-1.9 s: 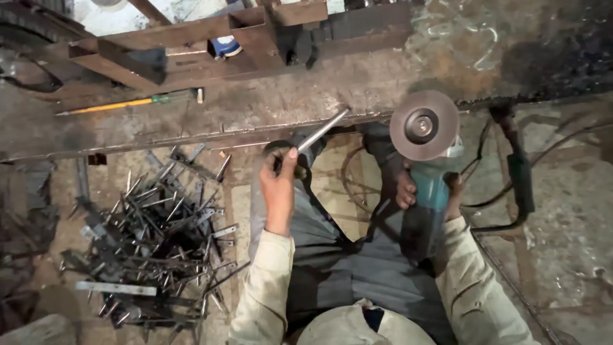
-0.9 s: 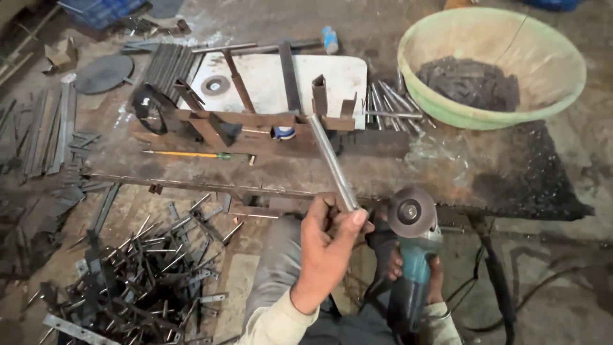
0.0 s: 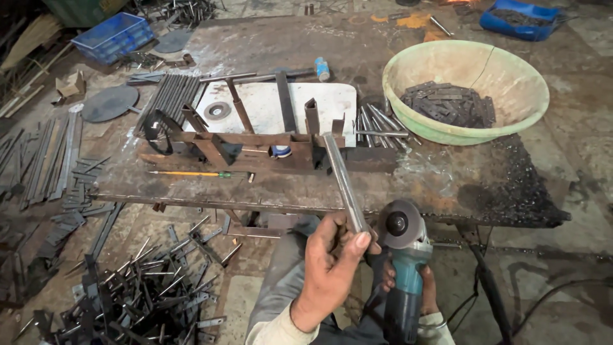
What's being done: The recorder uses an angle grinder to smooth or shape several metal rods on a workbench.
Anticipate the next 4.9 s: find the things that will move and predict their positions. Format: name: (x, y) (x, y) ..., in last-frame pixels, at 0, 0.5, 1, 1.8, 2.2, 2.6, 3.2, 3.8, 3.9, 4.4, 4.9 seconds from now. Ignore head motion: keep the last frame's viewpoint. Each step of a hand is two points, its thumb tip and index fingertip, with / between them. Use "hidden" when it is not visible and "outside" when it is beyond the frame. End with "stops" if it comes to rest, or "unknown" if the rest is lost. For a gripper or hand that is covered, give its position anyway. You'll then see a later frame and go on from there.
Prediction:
shiny steel rod: (345, 185) (355, 184) (356, 189) (359, 196) (377, 206) (373, 207) (295, 198) (313, 175) (318, 173) (316, 173) (312, 176)
left hand: (364, 235)/(363, 225) (363, 236)/(368, 225) (361, 236)/(366, 225) (334, 226)/(317, 220) (344, 233)/(330, 229) (343, 235)/(326, 232) (311, 196)/(301, 193) (321, 179)/(306, 187) (325, 182)/(314, 184) (324, 185)/(317, 180) (317, 187)/(312, 180)

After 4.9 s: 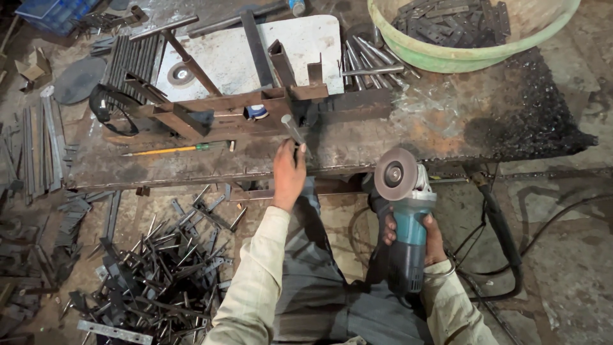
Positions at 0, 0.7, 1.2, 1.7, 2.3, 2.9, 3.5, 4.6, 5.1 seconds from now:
teal angle grinder: (408, 221) (409, 223) (408, 221) (405, 223) (406, 219) (402, 216) (342, 188) (333, 163) (327, 159)
shiny steel rod: (296, 134) (294, 136) (308, 136) (304, 160) (310, 167) (311, 165) (299, 161) (296, 168) (297, 169)
left hand: (303, 146)/(297, 139) (306, 142)/(299, 140) (316, 150)/(306, 148) (305, 172)/(313, 178) (309, 185)/(314, 182) (309, 192)/(314, 190) (284, 188)/(288, 185) (287, 187)/(291, 186) (289, 188)/(293, 186)
right hand: (429, 217)/(392, 208) (429, 218)/(393, 209) (429, 218)/(392, 209) (424, 219)/(389, 210) (425, 216)/(388, 209) (422, 213)/(388, 206) (330, 206)/(350, 176) (322, 182)/(346, 151) (320, 179)/(336, 144)

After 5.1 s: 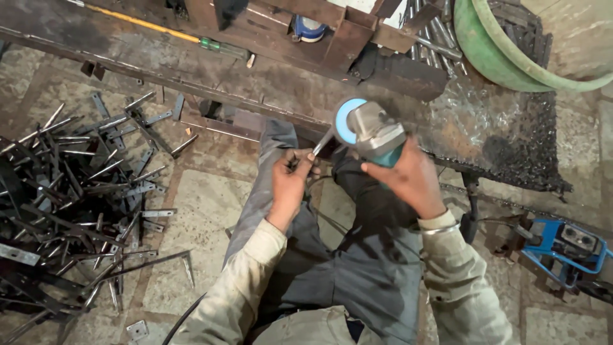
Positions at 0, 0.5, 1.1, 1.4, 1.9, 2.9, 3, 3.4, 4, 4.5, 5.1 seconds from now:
teal angle grinder: (383, 149) (406, 200) (418, 227) (421, 235) (426, 233) (429, 233) (429, 233) (429, 232) (428, 230) (403, 217) (410, 213)
shiny steel rod: (328, 137) (333, 127) (367, 133) (425, 156) (465, 154) (458, 165) (458, 166) (442, 159) (344, 96) (347, 97) (429, 33)
left hand: (310, 155)/(313, 155) (305, 151)/(310, 155) (359, 154)/(362, 162) (435, 196)/(435, 182) (463, 209)/(461, 204) (455, 200)/(465, 215) (453, 197)/(468, 214) (432, 188)/(464, 207) (371, 106)/(359, 106) (367, 122)/(348, 116) (451, 47)/(448, 56)
right hand: (365, 168)/(398, 136) (406, 200)/(401, 183) (441, 234)/(400, 210) (447, 239)/(405, 212) (452, 238)/(410, 214) (453, 237)/(413, 213) (453, 237)/(414, 214) (454, 236)/(414, 212) (451, 236)/(413, 213) (426, 221)/(387, 206) (433, 217)/(400, 198)

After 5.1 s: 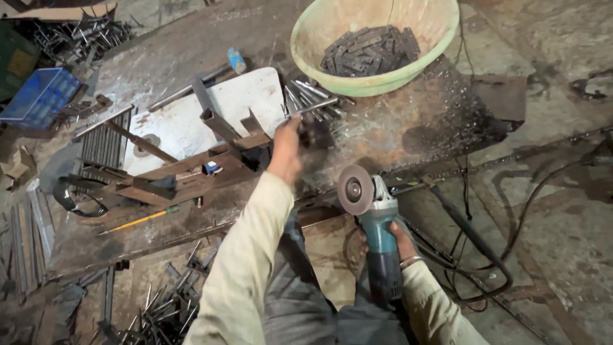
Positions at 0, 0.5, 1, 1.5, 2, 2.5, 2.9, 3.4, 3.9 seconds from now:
teal angle grinder: (377, 230) (381, 229) (376, 250) (394, 265) (398, 237) (422, 229) (465, 224) (351, 195) (208, 269)
shiny steel rod: (288, 113) (303, 93) stops
left hand: (297, 114)/(306, 116) (285, 179)/(280, 178) (380, 317)/(365, 265) (379, 328)/(386, 278) (407, 304)/(395, 246) (400, 292)/(396, 245) (345, 261)/(337, 226) (355, 253)/(351, 228) (269, 247)/(270, 228)
right hand: (394, 222)/(365, 223) (404, 223)/(372, 225) (427, 222)/(393, 221) (458, 243)/(416, 237) (448, 225)/(415, 220) (429, 238)/(433, 236) (464, 242)/(482, 226) (370, 208)/(390, 166) (272, 248)/(247, 224)

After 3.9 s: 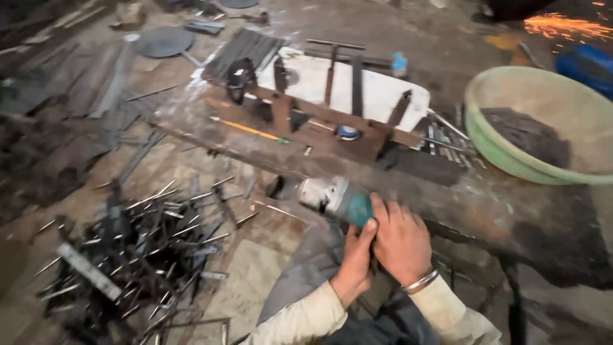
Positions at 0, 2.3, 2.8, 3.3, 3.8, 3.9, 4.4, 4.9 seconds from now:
teal angle grinder: (354, 206) (213, 131) (227, 125) (230, 122) (233, 135) stops
left hand: (373, 224)/(372, 209) (231, 120)/(234, 131) (244, 120)/(230, 137) (232, 120)/(227, 144) (360, 176)/(346, 169) (403, 196)/(393, 180) (428, 229)/(433, 202) (417, 229)/(417, 203)

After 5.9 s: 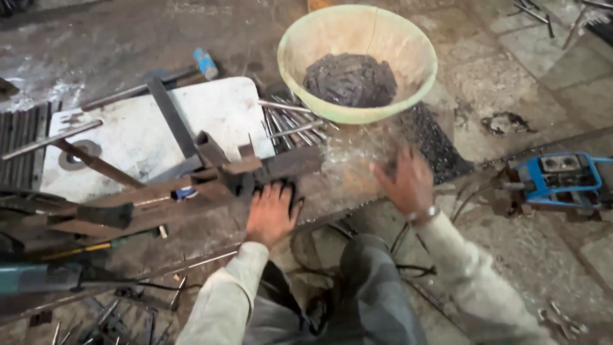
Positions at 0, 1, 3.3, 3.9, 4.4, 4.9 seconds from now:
right hand: (371, 171)/(394, 142) (338, 88)/(348, 78) unknown

